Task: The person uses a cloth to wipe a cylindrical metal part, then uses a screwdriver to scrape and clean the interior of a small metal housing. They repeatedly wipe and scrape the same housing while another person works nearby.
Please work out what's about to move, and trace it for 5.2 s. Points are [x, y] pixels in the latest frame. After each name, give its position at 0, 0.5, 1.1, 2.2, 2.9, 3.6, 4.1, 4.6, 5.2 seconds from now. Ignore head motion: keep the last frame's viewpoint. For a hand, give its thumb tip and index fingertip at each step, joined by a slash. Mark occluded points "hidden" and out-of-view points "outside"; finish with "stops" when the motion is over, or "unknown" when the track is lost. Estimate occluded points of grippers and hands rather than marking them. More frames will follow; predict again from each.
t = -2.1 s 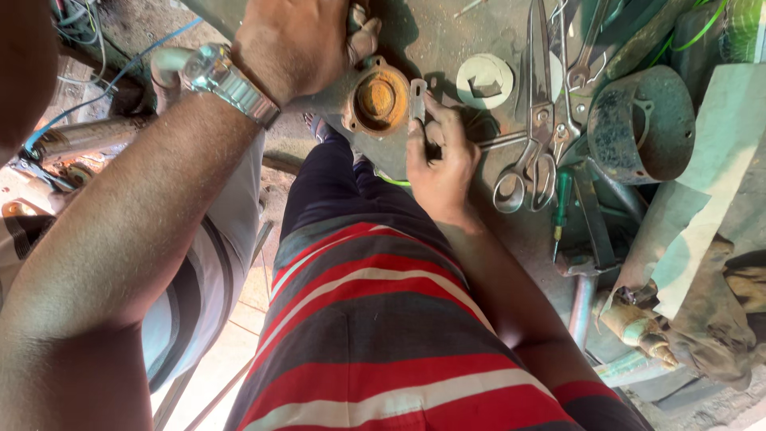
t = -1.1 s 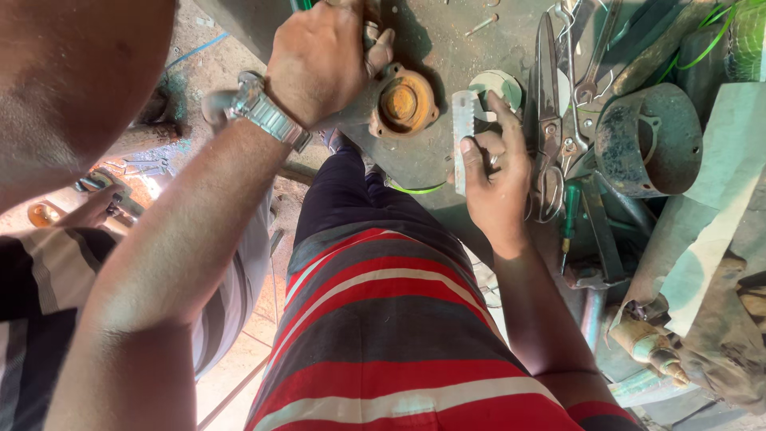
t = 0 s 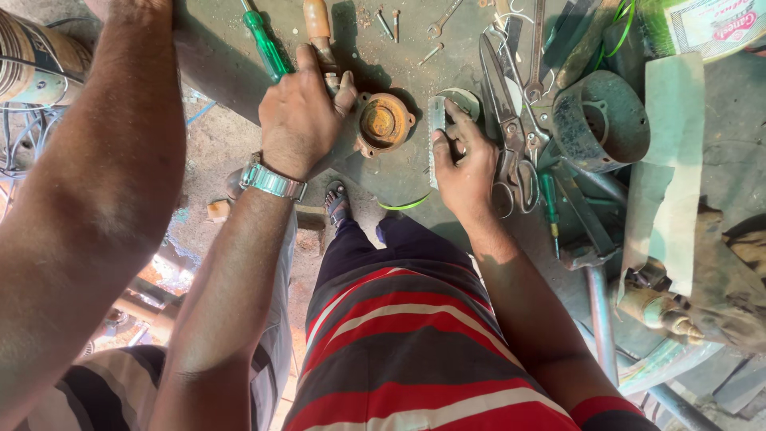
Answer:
short serrated saw blade piece: [436, 129] [492, 143] [565, 176] [567, 191] [538, 197] [449, 132] [451, 141] [463, 117] [438, 150]
rusty metal pump housing with pipe fittings: [377, 122] [359, 123] [352, 121] [348, 122] [389, 133] [410, 138] [411, 136] [410, 138] [399, 153]
left hand: [353, 83]/[307, 62] [324, 95]/[283, 65] [314, 102]/[286, 70] [305, 104]/[263, 60] [364, 108]/[323, 81] [388, 103]/[341, 83] [389, 99]/[340, 77] [388, 103]/[335, 66] [395, 101]/[358, 73]
right hand: [436, 137]/[448, 99] [493, 159]/[511, 115] [565, 189]/[588, 165] [566, 207]/[592, 178] [540, 215]/[561, 184] [450, 152]/[456, 112] [449, 157]/[458, 116] [465, 142]/[470, 101] [444, 162]/[435, 131]

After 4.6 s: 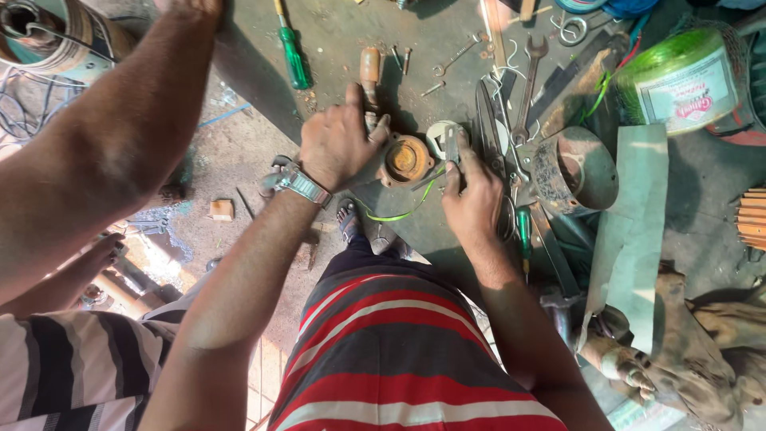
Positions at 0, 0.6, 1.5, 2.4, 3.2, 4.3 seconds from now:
short serrated saw blade piece: [451, 148] [423, 173] [419, 177] [416, 172] [419, 179] [419, 183]
rusty metal pump housing with pipe fittings: [402, 159] [389, 171] stops
left hand: [387, 124]/[346, 86] [393, 124]/[365, 94] [391, 126]/[361, 95] stops
right hand: [451, 171]/[459, 135] [428, 186]/[422, 154] [426, 192]/[421, 160] [425, 194]/[423, 160] stops

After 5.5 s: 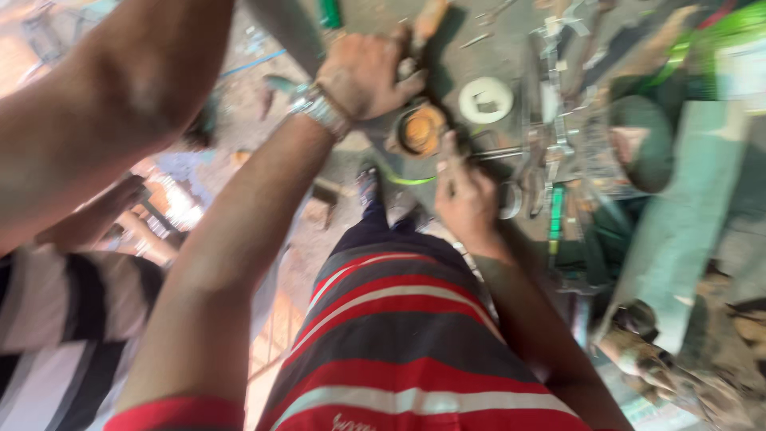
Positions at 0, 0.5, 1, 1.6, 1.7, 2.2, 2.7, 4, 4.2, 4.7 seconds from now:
short serrated saw blade piece: [444, 148] [451, 134] [452, 132] [453, 131] [454, 130] [453, 132] [468, 130] [456, 120] [452, 105] [460, 105]
left hand: [424, 79]/[398, 34] [440, 67]/[412, 14] [446, 62]/[411, 15] [443, 62]/[413, 14] [443, 61]/[412, 14] [443, 62]/[412, 16] [428, 69]/[396, 33] [425, 72]/[393, 39] [424, 79]/[391, 50] [421, 78]/[386, 45]
right hand: [443, 156]/[452, 122] [451, 150]/[457, 118] [451, 148]/[457, 113] [451, 146]/[461, 112] [451, 146]/[462, 112] [451, 147]/[462, 112] [463, 143]/[486, 110] [453, 133]/[476, 90] [444, 128]/[467, 85] [440, 138]/[458, 93]

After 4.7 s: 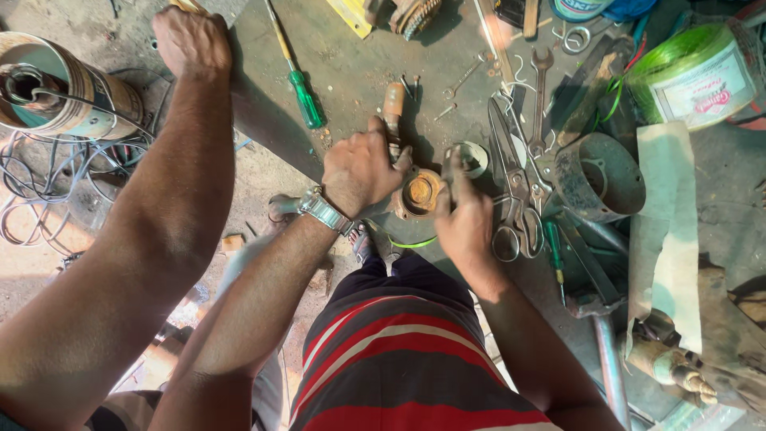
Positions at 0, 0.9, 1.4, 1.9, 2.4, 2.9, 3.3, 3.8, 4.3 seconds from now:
short serrated saw blade piece: [448, 169] [453, 205] [446, 206] [453, 201] [452, 196] [446, 184] [452, 195] [447, 180] [459, 188]
left hand: [407, 152]/[368, 129] [403, 161]/[367, 131] [403, 160]/[364, 129] [401, 163]/[380, 143] [400, 169]/[377, 147] [404, 166]/[376, 142] stops
right hand: [436, 200]/[444, 160] [451, 220]/[461, 187] [447, 220]/[453, 202] [456, 211]/[450, 192] [454, 207]/[448, 187] [453, 206]/[446, 189] [454, 204]/[446, 187] [453, 201]/[448, 188] [466, 211]/[455, 184]

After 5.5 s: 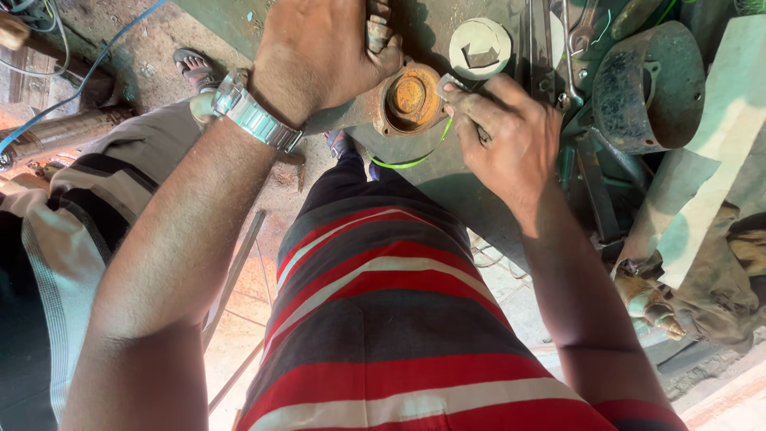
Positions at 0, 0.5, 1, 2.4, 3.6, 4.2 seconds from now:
short serrated saw blade piece: [449, 89] [436, 73] [445, 73] [427, 71] [452, 110] [459, 96]
right hand: [453, 106]/[447, 91] [449, 97]/[441, 78] [450, 96]/[447, 84] [435, 86]/[429, 74] [441, 132]/[448, 99] [452, 122]/[453, 91]

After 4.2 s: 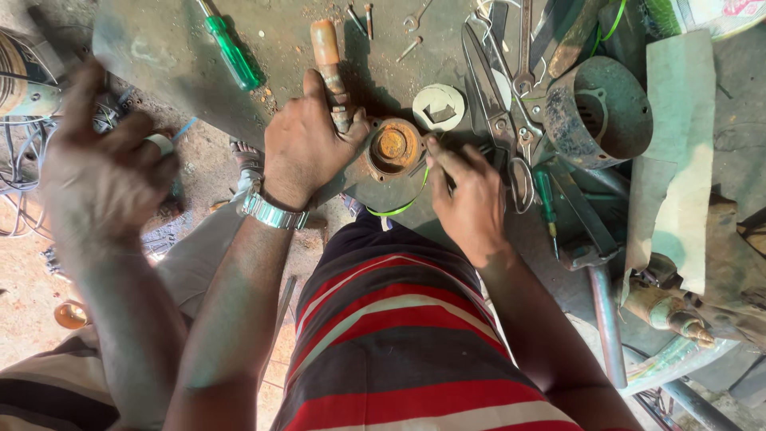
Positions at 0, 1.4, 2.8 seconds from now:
right hand: [431, 168]/[426, 143] [446, 165]/[439, 143] [430, 143]/[441, 159]

